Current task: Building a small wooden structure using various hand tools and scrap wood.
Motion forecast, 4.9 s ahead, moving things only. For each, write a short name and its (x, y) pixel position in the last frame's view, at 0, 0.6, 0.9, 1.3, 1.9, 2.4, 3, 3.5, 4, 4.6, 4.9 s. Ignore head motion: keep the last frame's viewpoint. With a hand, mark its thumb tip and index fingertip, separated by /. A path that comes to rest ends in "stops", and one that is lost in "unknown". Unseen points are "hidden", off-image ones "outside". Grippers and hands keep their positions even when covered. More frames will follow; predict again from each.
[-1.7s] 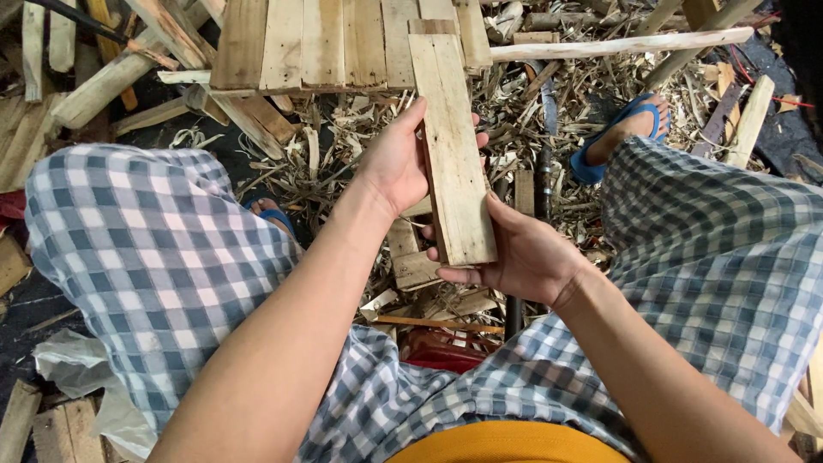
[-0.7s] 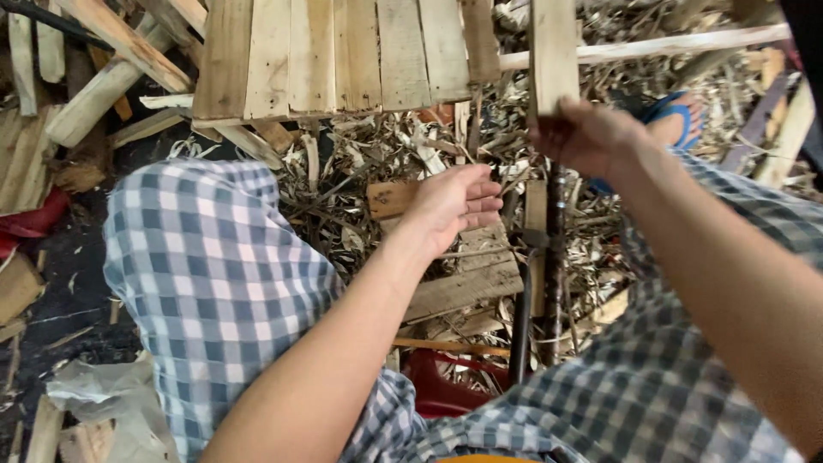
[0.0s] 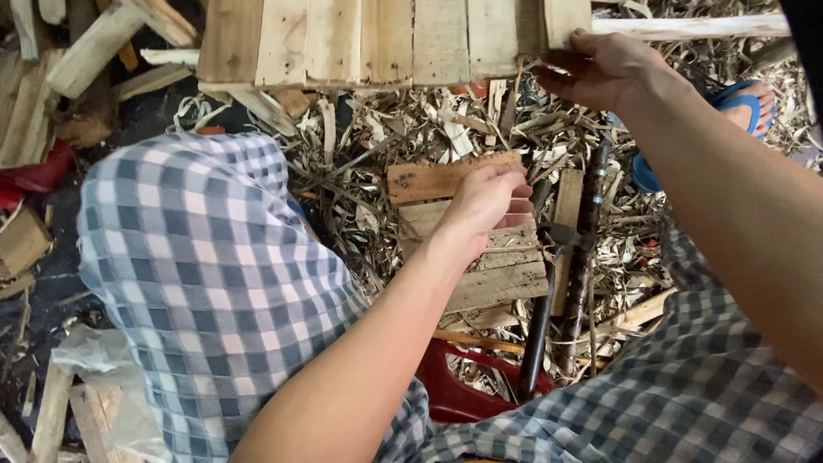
pale wooden plank: (567, 18) (572, 22) (571, 27) (573, 28) (590, 30) (582, 35) (580, 35) stops
left hand: (523, 179)/(527, 170) (515, 185)/(519, 179) (515, 185)/(518, 180) (511, 191)/(515, 188) (508, 201)/(512, 196) (507, 205)/(510, 201) (506, 208)/(506, 204) (501, 214)/(504, 207) stops
right hand: (582, 32)/(569, 37) (590, 45)/(579, 47) (586, 49)/(576, 50) (590, 51)/(578, 55) (606, 42)/(590, 50) (606, 40)/(583, 44) (602, 47)/(584, 51) (601, 50)/(575, 54) (589, 45)/(575, 55) (583, 56)/(573, 60) (582, 51)/(572, 56)

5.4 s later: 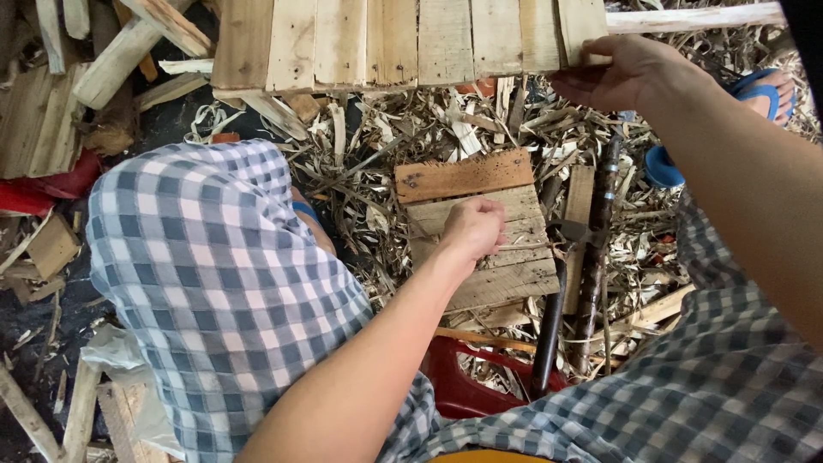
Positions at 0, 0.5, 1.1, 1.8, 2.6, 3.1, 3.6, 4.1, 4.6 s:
pale wooden plank: (584, 28) (590, 24) (590, 19) (627, 16) (641, 6) outside outside outside outside
grey-brown streaked wooden plank: hidden hidden (562, 25) outside stops
left hand: (499, 222)/(503, 213) (497, 226)/(503, 217) (494, 228)/(497, 218) (495, 233)/(499, 225) (488, 236)/(494, 230) (483, 237)/(490, 232) (486, 238)/(491, 233) (487, 236)/(490, 231) (460, 246)/(462, 247)
right hand: (592, 43)/(581, 53) (578, 40)/(619, 36) (584, 55)/(613, 63) (617, 45)/(627, 50) (638, 63)/(629, 70) (628, 59)/(612, 70) (631, 66)/(615, 75) (618, 65)/(606, 74) (511, 250)/(514, 231)

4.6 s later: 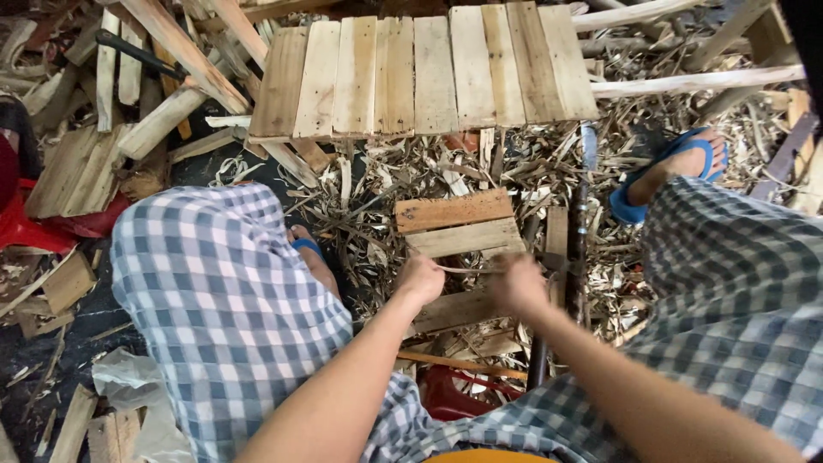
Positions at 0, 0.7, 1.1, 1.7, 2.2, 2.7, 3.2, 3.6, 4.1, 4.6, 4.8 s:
left hand: (444, 273)/(446, 275) (439, 268)/(444, 270) (410, 138)/(415, 147) (413, 118)/(417, 123) (409, 120)/(413, 121) (412, 117)/(417, 118) (415, 117)/(417, 117) (408, 119)/(410, 118) (404, 122)/(406, 122) (361, 140)/(364, 141) (306, 138)/(303, 144)
right hand: (490, 278)/(491, 261) (490, 319)/(485, 277) (487, 324)/(482, 278) (486, 323)/(482, 279) (484, 321)/(482, 280) (491, 320)/(483, 276) (491, 322)/(485, 277) (488, 321)/(486, 278) stops

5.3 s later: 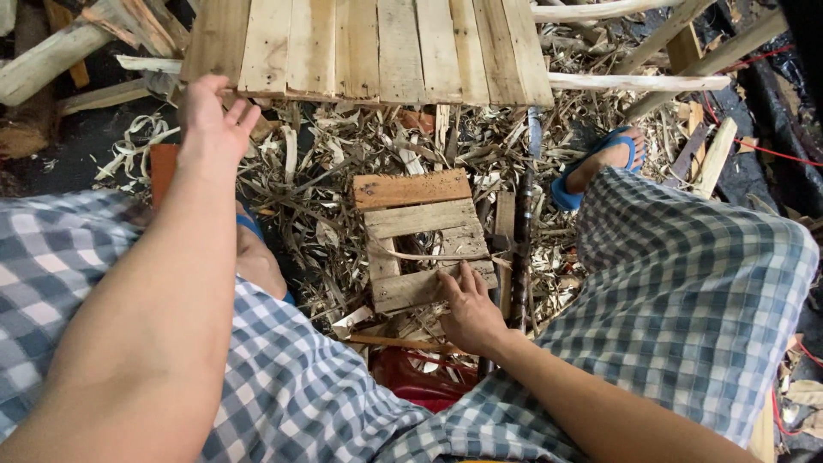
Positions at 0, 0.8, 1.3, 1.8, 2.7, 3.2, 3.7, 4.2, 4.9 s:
left hand: (225, 83)/(218, 79) (273, 152)/(276, 150) (387, 248)/(388, 245) (392, 256)/(390, 248) (405, 270)/(397, 253) (393, 279)/(387, 265) (380, 260)/(368, 241) (393, 267)/(362, 235) (380, 273)/(364, 235)
right hand: (452, 318)/(442, 270) (442, 312)/(441, 269) (439, 313)/(435, 274) (445, 299)/(446, 271) (441, 283)/(439, 268) (445, 274)/(451, 257) (439, 277)/(457, 246) (516, 161)/(519, 172) (520, 93)/(511, 112)

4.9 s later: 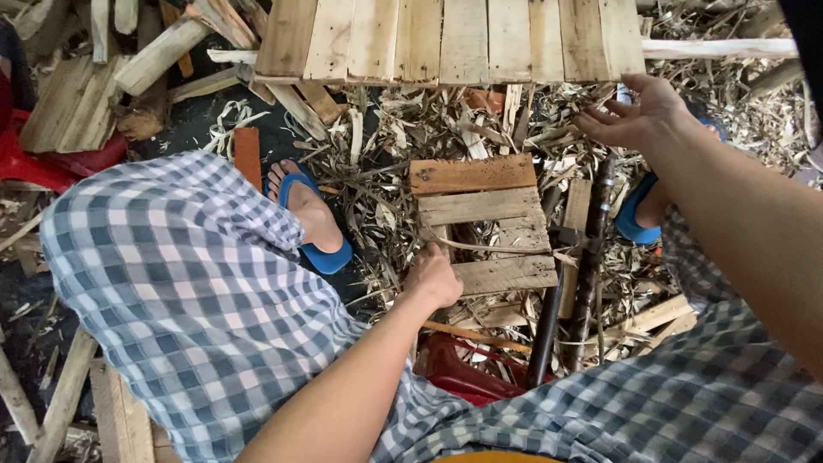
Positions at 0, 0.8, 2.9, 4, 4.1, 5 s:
narrow tan-brown wooden slat: hidden hidden (661, 226) (453, 140) (446, 145) (669, 73)
left hand: (444, 284)/(431, 242) (452, 277)/(428, 244) (444, 280)/(428, 241) (328, 82)/(344, 82) (329, 88)/(336, 79) (466, 168)/(466, 158)
right hand: (624, 80)/(612, 100) (571, 268)/(572, 275) (718, 249)/(731, 251) (600, 157)/(570, 165) (589, 173)/(564, 172) (697, 136)/(685, 148)

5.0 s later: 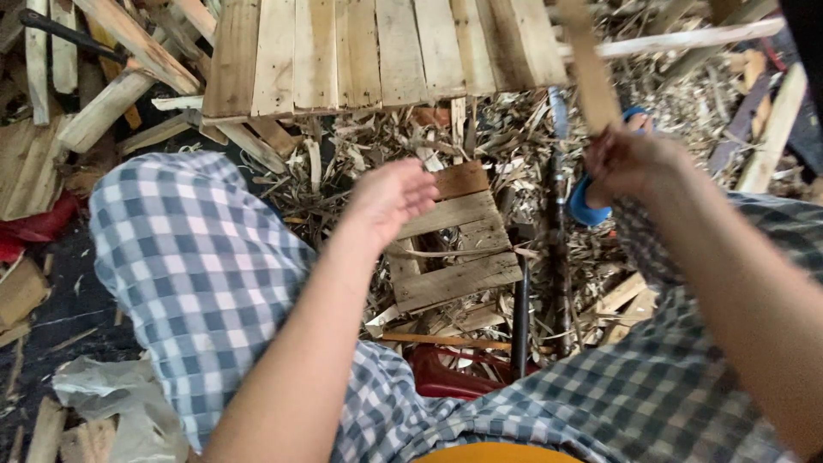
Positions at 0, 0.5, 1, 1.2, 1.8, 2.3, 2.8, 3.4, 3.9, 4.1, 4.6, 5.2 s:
left hand: (419, 167)/(419, 158) (458, 197)/(457, 189) (457, 204)/(456, 194) (454, 208)/(453, 201) (453, 216)/(452, 209) (452, 218)/(451, 212) (451, 223)/(450, 214) (448, 228)/(446, 218) stops
right hand: (623, 120)/(614, 132) (618, 87)/(604, 93) (616, 101)/(601, 107) (616, 104)/(604, 110) (614, 101)/(599, 106) (604, 102)/(593, 108) (590, 95)/(580, 108) (586, 98)/(576, 114) (587, 97)/(575, 107) (588, 92)/(576, 103) stops

